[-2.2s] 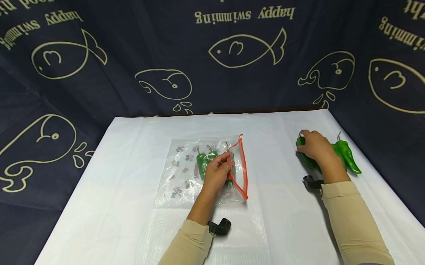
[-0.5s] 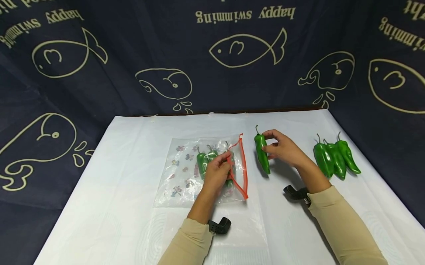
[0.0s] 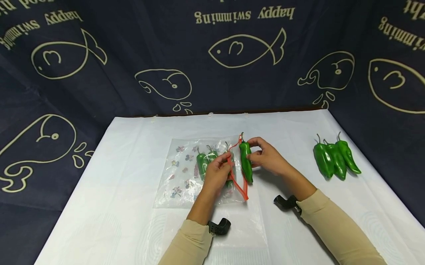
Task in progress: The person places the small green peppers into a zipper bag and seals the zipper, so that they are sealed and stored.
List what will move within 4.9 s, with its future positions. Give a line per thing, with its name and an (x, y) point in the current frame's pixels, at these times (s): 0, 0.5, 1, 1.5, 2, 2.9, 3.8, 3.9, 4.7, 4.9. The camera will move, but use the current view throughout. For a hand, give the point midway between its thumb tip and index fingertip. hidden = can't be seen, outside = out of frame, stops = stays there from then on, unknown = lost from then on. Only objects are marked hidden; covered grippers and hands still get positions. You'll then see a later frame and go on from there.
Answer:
small green pepper: (246, 162) (241, 168) (240, 170) (238, 169) (230, 170) stops
right hand: (248, 150) (243, 157) (243, 157) (244, 158) (240, 159) (270, 142) (319, 139) (322, 141) (320, 147) (318, 149)

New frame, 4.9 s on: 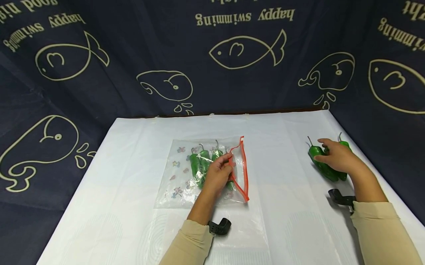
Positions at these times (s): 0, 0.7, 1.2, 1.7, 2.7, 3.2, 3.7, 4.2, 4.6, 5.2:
small green pepper: (321, 162) (317, 162) (318, 162) (315, 158) (292, 158) (277, 158) (264, 159) (251, 166) (245, 170) (241, 170)
right hand: (319, 149) (314, 154) (315, 154) (314, 149) (294, 147) (280, 148) (268, 149) (254, 155) (247, 160) (244, 159)

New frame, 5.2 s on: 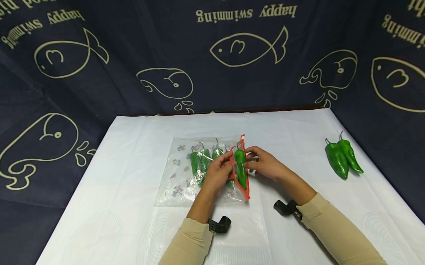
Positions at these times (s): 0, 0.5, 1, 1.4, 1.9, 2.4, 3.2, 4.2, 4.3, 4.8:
small green pepper: (241, 169) (239, 167) (230, 169) stops
right hand: (244, 158) (246, 157) (241, 159) (244, 158) (267, 148) (295, 138) (333, 143) (332, 150) (331, 152) (325, 149)

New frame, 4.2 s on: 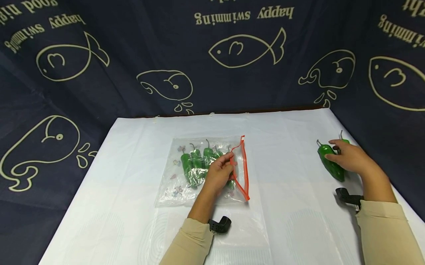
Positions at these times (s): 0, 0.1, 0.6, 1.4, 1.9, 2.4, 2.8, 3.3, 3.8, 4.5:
small green pepper: (331, 162) (330, 162) (324, 160) (299, 157) (279, 157) (262, 155) (250, 160) (244, 169) (242, 170) (231, 171)
right hand: (331, 150) (330, 151) (324, 149) (299, 148) (281, 149) (265, 146) (254, 151) (246, 160) (248, 159) (242, 159)

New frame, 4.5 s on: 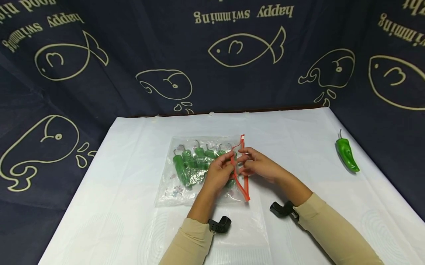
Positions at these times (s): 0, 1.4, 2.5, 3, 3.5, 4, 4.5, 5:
small green pepper: (346, 154) (346, 154) (347, 155) (347, 155) (347, 155) (342, 152) (337, 150) (323, 151)
right hand: (242, 158) (296, 136) (347, 145) stops

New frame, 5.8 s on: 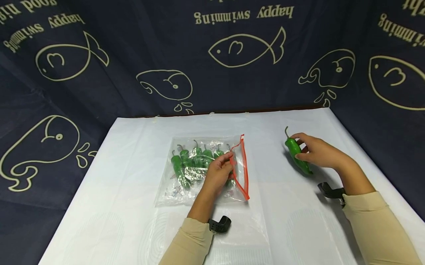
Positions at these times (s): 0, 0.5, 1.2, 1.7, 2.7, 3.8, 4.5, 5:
small green pepper: (297, 155) (280, 158) (255, 164) (244, 162) (239, 166) (235, 168) stops
left hand: (234, 159) (234, 159) (234, 160) (234, 160) (235, 159) (237, 160) (247, 169) (246, 164)
right hand: (294, 148) (277, 151) (254, 155) (246, 153) (240, 159) (247, 152) (242, 141) (241, 142)

